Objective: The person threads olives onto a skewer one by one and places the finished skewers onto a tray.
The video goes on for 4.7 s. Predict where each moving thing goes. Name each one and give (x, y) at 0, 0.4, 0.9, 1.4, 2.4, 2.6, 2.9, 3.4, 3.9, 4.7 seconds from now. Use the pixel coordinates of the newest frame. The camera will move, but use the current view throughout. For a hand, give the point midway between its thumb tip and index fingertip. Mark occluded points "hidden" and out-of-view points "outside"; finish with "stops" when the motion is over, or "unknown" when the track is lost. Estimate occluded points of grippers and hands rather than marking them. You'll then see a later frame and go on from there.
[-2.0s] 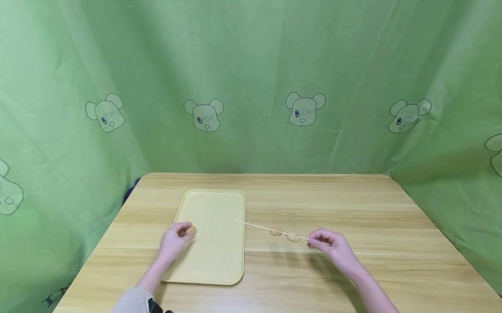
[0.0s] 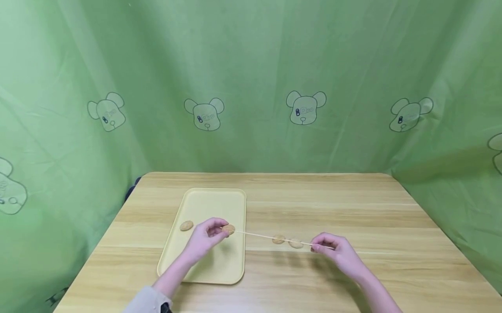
wooden skewer with olives: (285, 240) (287, 240) (284, 241) (283, 240) (281, 238) (280, 238) (279, 238) (278, 238) (275, 238) (270, 238)
tan olive: (228, 229) (229, 229) (230, 230) (231, 231) (237, 230) (238, 231) (240, 231) (242, 232) (242, 233) (245, 235)
left hand: (241, 228) (242, 227) (244, 230) (242, 230) (248, 230) (249, 231) (252, 231) (253, 231) stops
right hand: (324, 244) (324, 244) (322, 245) (321, 244) (319, 242) (319, 242) (318, 243) (317, 243) (314, 242) (309, 241)

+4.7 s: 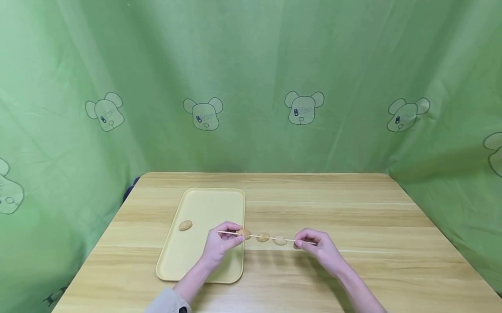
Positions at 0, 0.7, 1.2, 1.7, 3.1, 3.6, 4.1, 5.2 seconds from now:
wooden skewer with olives: (268, 237) (269, 239) (281, 235) (289, 235) (294, 234) (293, 235) stops
tan olive: (244, 234) (247, 235) (258, 231) (265, 229) (271, 229) (271, 229) (269, 228) (265, 232)
tan olive: (185, 225) (185, 225) (185, 225) hidden (185, 225) (188, 224) (201, 223) (228, 229)
left hand: (255, 233) (257, 234) (247, 229) (215, 217) (200, 221) (204, 221) (218, 220) (244, 228)
right hand: (307, 240) (309, 242) (320, 240) (326, 240) (332, 241) (331, 241) stops

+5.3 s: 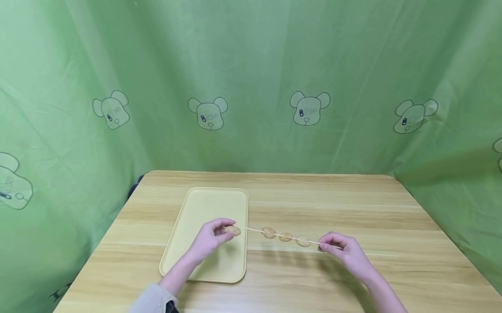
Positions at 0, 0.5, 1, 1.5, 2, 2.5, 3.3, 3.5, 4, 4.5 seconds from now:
wooden skewer with olives: (293, 237) (293, 240) (292, 239) (293, 240) (289, 240) (286, 239) (286, 241) (286, 241) (284, 239) (282, 239)
tan olive: (269, 232) (269, 234) (269, 234) (269, 235) (266, 236) (263, 235) (262, 236) (264, 236) (261, 237) (259, 236)

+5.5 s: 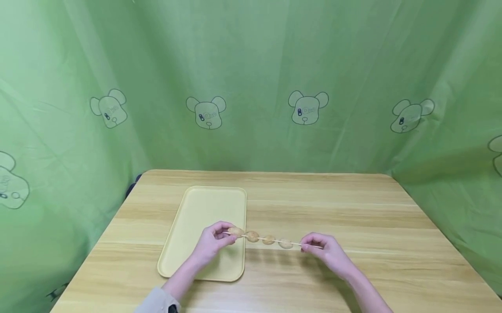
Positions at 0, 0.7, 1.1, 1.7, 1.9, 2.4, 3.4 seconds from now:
wooden skewer with olives: (274, 240) (250, 244) (244, 249) (237, 236) (233, 234) (219, 234) (209, 233)
tan olive: (252, 236) (234, 237) (225, 233) (224, 215) (223, 211) (214, 210) (213, 212)
tan olive: (236, 231) (220, 229) (214, 220) (218, 203) (220, 199) (212, 201) (216, 202)
left hand: (248, 233) (232, 229) (225, 221) (199, 228) (189, 234) (178, 248) (181, 250)
right hand: (312, 245) (294, 258) (278, 270) (259, 257) (251, 251) (233, 248) (216, 249)

